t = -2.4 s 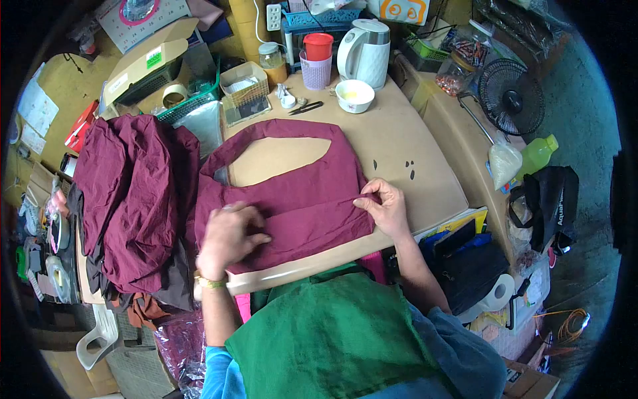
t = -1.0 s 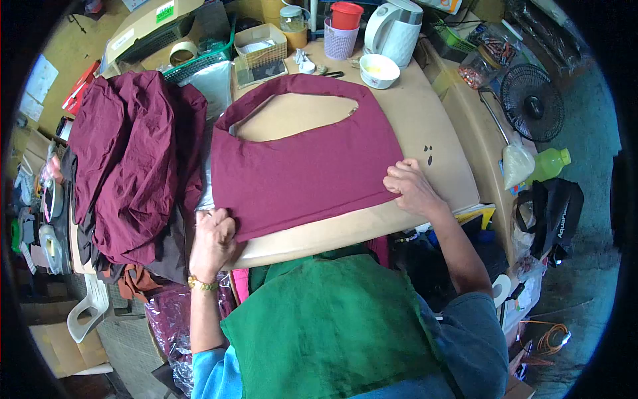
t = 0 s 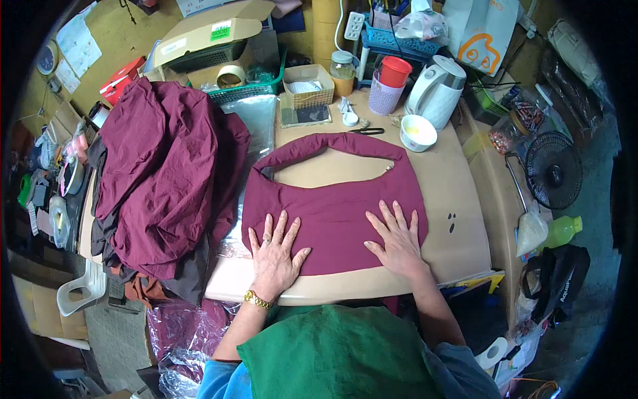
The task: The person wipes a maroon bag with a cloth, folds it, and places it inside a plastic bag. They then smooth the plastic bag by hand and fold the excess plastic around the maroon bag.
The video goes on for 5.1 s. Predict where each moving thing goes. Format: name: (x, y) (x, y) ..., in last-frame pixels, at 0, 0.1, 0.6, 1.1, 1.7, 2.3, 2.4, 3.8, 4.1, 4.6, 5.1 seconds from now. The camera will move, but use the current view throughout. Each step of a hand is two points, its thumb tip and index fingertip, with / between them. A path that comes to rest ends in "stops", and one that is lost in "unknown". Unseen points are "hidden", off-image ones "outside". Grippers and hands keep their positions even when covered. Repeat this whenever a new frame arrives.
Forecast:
maroon shoulder bag: (333, 232) (333, 232) (335, 240) (338, 244) (338, 244) (338, 244) (338, 244) (326, 260) (321, 259) stops
small white cloth: (345, 106) (345, 106) (345, 106) (345, 106) (342, 103) (344, 112) (344, 147) (333, 187) stops

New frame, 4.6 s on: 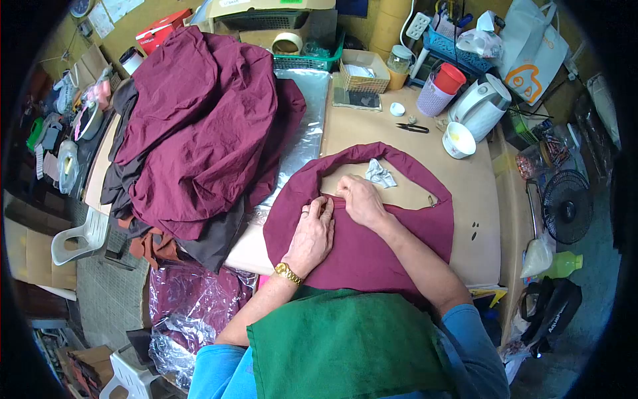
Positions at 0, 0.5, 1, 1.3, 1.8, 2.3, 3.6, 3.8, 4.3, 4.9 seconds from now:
black thread snips: (413, 128) (413, 128) (413, 128) (405, 130) (367, 159) (336, 191) (350, 249) (349, 248) (344, 222) (336, 186)
left hand: (330, 220)/(330, 199) (330, 220)/(329, 198) (331, 219)/(331, 197) (330, 220)/(330, 197) (329, 222)/(337, 202) (330, 223)/(335, 203) (343, 196)/(339, 191) (339, 193)/(335, 192) (323, 174)/(323, 182) (331, 201)/(329, 185)
right hand: (340, 188)/(342, 188) (338, 190)/(343, 190) (394, 137)/(394, 142) (415, 137)/(418, 127) (359, 176)/(359, 165) (347, 189)/(343, 183) (352, 234)/(349, 211) (353, 234)/(349, 212) (368, 212)/(362, 200) (335, 186)/(336, 178)

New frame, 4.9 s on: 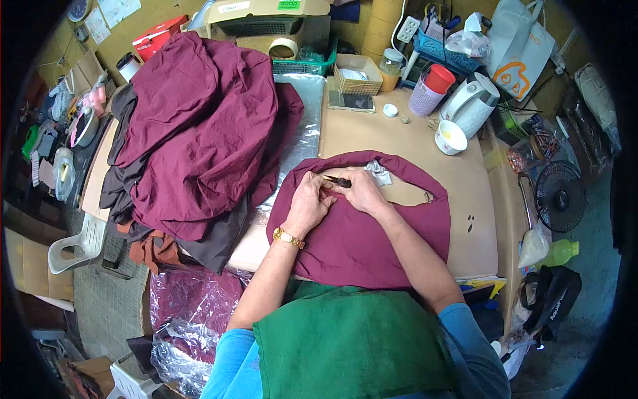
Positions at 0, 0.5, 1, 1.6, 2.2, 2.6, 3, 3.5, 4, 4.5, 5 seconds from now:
maroon shoulder bag: (357, 239) (356, 239) (354, 241) (356, 237) (356, 239) (358, 235) (359, 216) (359, 234) (363, 234) (358, 232) (356, 235)
small white cloth: (379, 173) (379, 173) (379, 173) (379, 173) (379, 173) (379, 173) (379, 173) (379, 173) (377, 174) (358, 195) (371, 206)
black thread snips: (338, 182) (343, 185) (344, 179) (362, 178) (346, 194) (372, 153) (368, 127) stops
left hand: (331, 198)/(328, 183) (333, 198)/(328, 190) (332, 198)/(329, 184) (335, 184)/(331, 183) (335, 182)/(331, 184) (280, 170)/(284, 177) (357, 234)/(343, 193) (346, 227)/(335, 191) (375, 249)/(367, 207) (373, 244)/(356, 203) (375, 251)/(361, 211)
right hand: (335, 184)/(335, 177) (335, 183)/(342, 181) (337, 180)/(343, 181) (359, 182)/(363, 170) (349, 196)/(356, 185) (374, 161)/(380, 154) (363, 169)/(370, 151) (367, 247)/(373, 214) (385, 172)/(379, 173) (359, 200)/(354, 196) (374, 208)/(374, 207)

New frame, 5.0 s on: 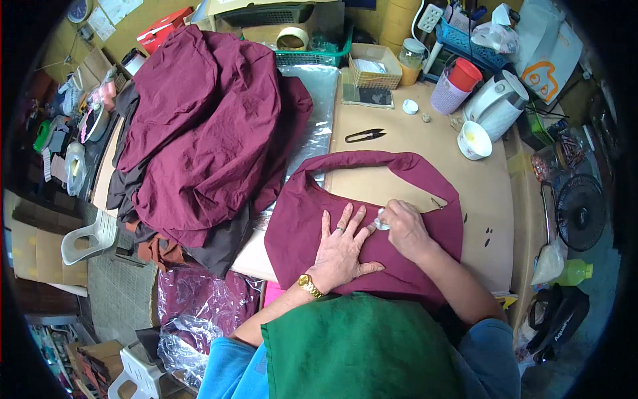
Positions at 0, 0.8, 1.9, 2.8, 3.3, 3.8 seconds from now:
small white cloth: (382, 221) (383, 218) (384, 217) (381, 214) (406, 196) (395, 192)
left hand: (383, 266)/(371, 222) (381, 267)/(373, 222) (385, 261)/(373, 219) (370, 261)/(367, 225) (363, 247)/(364, 215) (359, 250)/(364, 222)
right hand: (386, 220)/(386, 219) (387, 220)/(383, 217) (388, 214)/(386, 210) (386, 219)/(381, 218) (407, 200)/(406, 197) (395, 190)/(394, 185)

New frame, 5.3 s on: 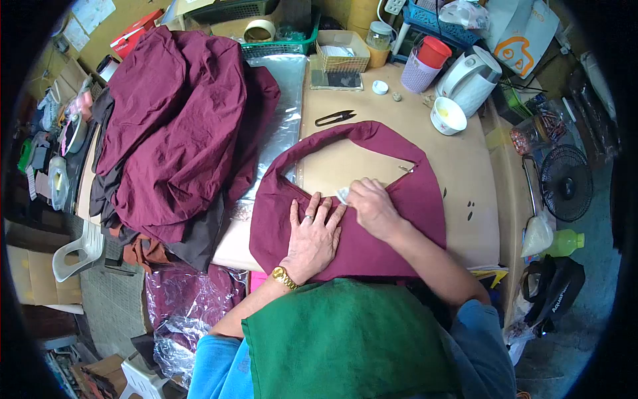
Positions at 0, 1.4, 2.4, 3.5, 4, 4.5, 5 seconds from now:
small white cloth: (344, 195) (346, 200) (329, 175) (317, 186) (321, 191) (307, 181) (320, 190)
right hand: (354, 199)/(350, 200) (349, 206)/(349, 205) (337, 177)/(332, 173) (317, 187)/(320, 187) (326, 193)/(323, 191) (308, 178)/(309, 178) (326, 191)/(327, 192)

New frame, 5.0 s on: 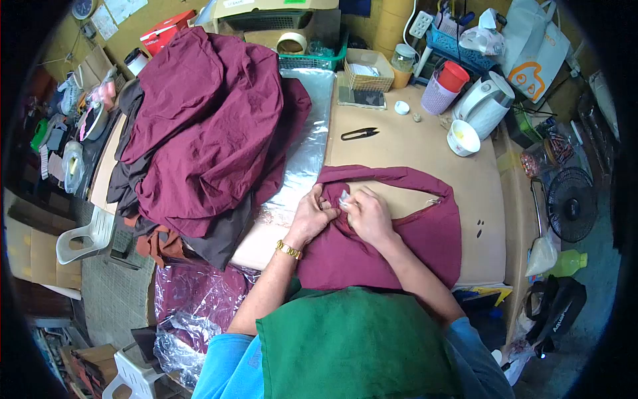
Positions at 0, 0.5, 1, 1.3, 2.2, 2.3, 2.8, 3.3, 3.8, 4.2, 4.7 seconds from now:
maroon shoulder bag: (374, 251) (375, 251) (376, 252) (377, 253) (377, 250) (377, 250) (371, 243) (367, 254) (355, 260) stops
small white cloth: (345, 199) (343, 193) (338, 187) (351, 215) (370, 181) (371, 181) (424, 156) (414, 177) (404, 196) (399, 202) (399, 188)
left hand: (336, 211)/(323, 183) (336, 210)/(329, 188) (336, 210)/(324, 183) (336, 211)/(324, 180) (326, 195)/(312, 178) (328, 194)/(315, 178) (337, 230)/(338, 218) (394, 224)/(412, 205) (380, 238)/(392, 217) stops
right hand: (350, 201)/(351, 201) (345, 190)/(347, 192) (341, 185)/(344, 187) (355, 211)/(355, 212) (362, 190)/(364, 201) (371, 185)/(374, 200) (429, 166)/(421, 163) (433, 162)/(436, 169) (413, 195)/(411, 183) (407, 201)/(407, 199) (406, 188)/(407, 187)

